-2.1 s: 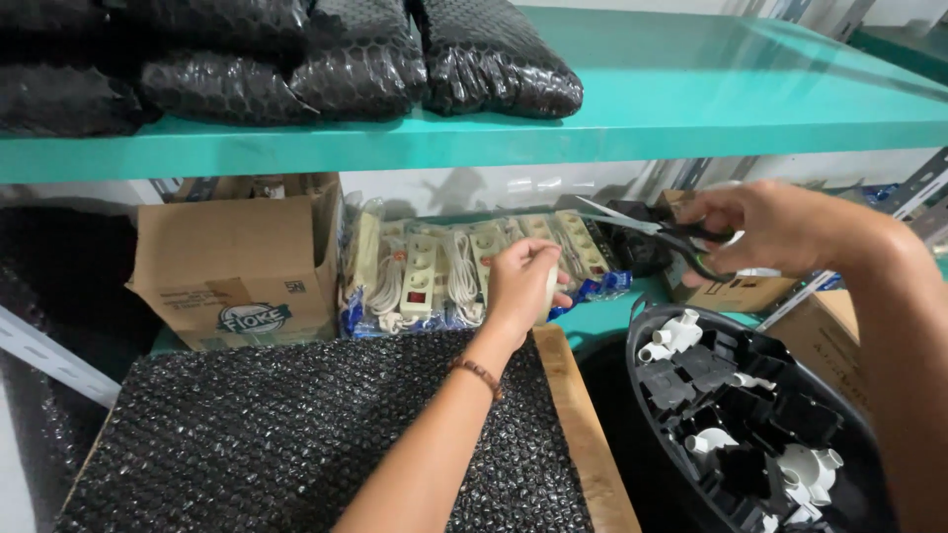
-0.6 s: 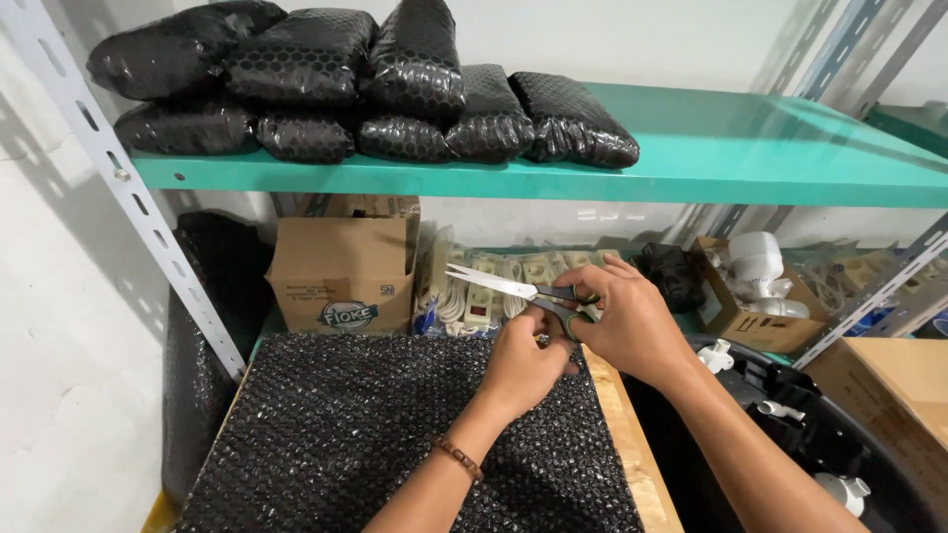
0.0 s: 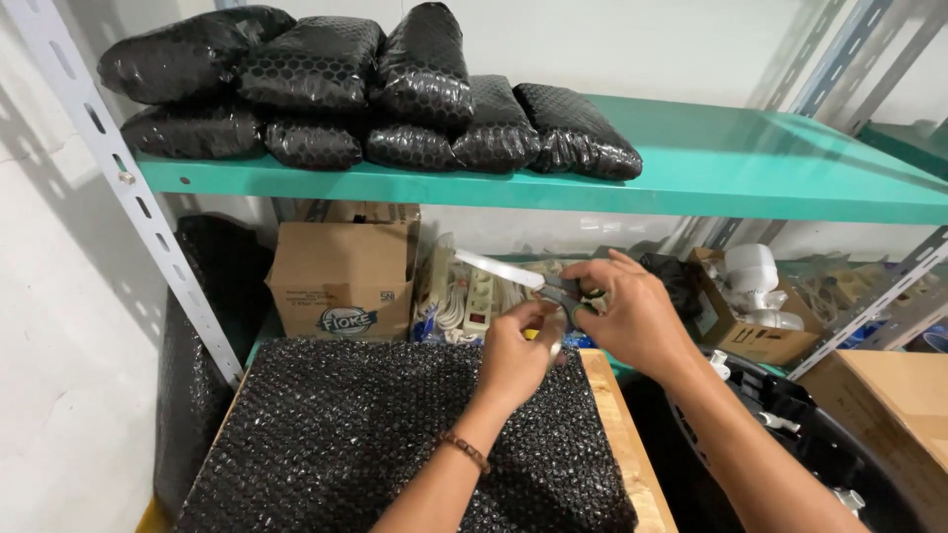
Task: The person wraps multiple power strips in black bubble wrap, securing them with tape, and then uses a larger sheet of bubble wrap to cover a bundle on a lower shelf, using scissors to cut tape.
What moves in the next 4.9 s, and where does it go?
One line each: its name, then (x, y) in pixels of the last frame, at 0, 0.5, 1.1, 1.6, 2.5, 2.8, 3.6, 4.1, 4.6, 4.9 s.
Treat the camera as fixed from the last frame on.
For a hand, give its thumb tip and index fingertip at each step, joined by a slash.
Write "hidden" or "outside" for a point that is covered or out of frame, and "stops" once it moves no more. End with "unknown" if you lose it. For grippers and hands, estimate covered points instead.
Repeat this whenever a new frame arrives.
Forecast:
black-handled scissors: (542, 283) (551, 229) (552, 178) (545, 182) (563, 178) (633, 236) (626, 245) (619, 242) (618, 248) (612, 266)
roll of clear tape: (550, 338) (554, 314) (561, 282) (561, 281) (560, 277) (558, 277) (555, 276) (553, 276) (551, 284) (529, 298)
left hand: (561, 325)/(565, 319) (574, 295)/(566, 275) (569, 246)/(566, 245) (569, 241)/(566, 244) (569, 241)/(560, 242) (566, 239)/(567, 243) (564, 238)/(570, 249) (565, 239)/(570, 248) (564, 246)/(568, 257) (536, 271)/(538, 270)
right hand: (578, 314)/(563, 273) (593, 256)/(575, 218) (591, 205)/(576, 167) (586, 206)/(571, 169) (599, 205)/(590, 162) (650, 276)/(650, 235) (643, 284)/(649, 250) (635, 281)/(643, 248) (637, 282)/(641, 250) (646, 297)/(633, 260)

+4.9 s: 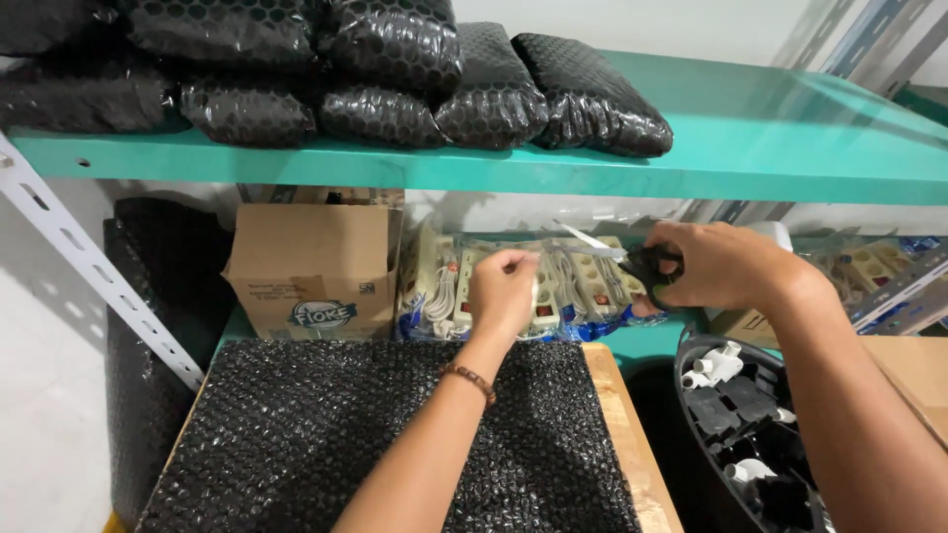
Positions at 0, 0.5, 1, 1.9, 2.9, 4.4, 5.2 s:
black-handled scissors: (625, 258) (565, 275) (528, 287) (516, 268) (503, 167) (487, 160) (516, 169)
roll of clear tape: (527, 293) (520, 335) (531, 353) (521, 339) (497, 290) (498, 271) (491, 278)
left hand: (535, 262)/(538, 260) (533, 321)/(541, 300) (546, 344)/(557, 327) (537, 339)/(526, 292) (511, 256)/(510, 249) (506, 226)/(505, 226) (501, 242)/(502, 234)
right hand: (666, 296)/(649, 249) (583, 310)/(574, 260) (570, 317)/(542, 273) (561, 304)/(538, 259) (541, 209)/(531, 162) (543, 173)/(522, 142) (542, 213)/(549, 162)

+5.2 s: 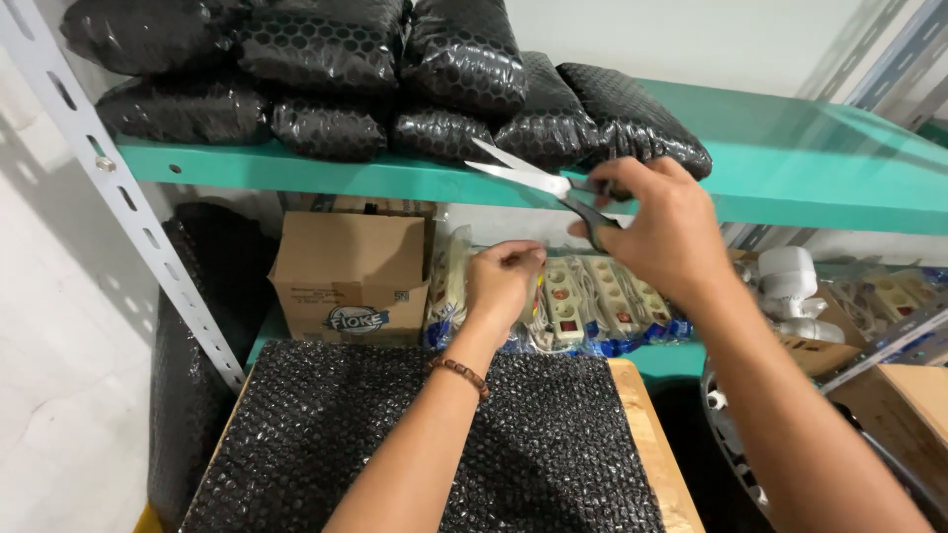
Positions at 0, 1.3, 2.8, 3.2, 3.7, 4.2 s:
black-handled scissors: (564, 187) (612, 247) (571, 247) (550, 254) (517, 241) (502, 184)
roll of clear tape: (529, 289) (531, 291) (537, 319) (539, 326) (513, 304) (494, 283)
left hand: (540, 255)/(540, 248) (542, 251)/(546, 252) (546, 293)/(551, 285) (557, 301)/(567, 292) (529, 290)/(524, 268) (512, 252)/(508, 238)
right hand: (587, 228)/(597, 181) (627, 295)/(635, 250) (580, 284)/(585, 241) (589, 288)/(569, 245) (554, 268)/(533, 229) (540, 219)/(528, 178)

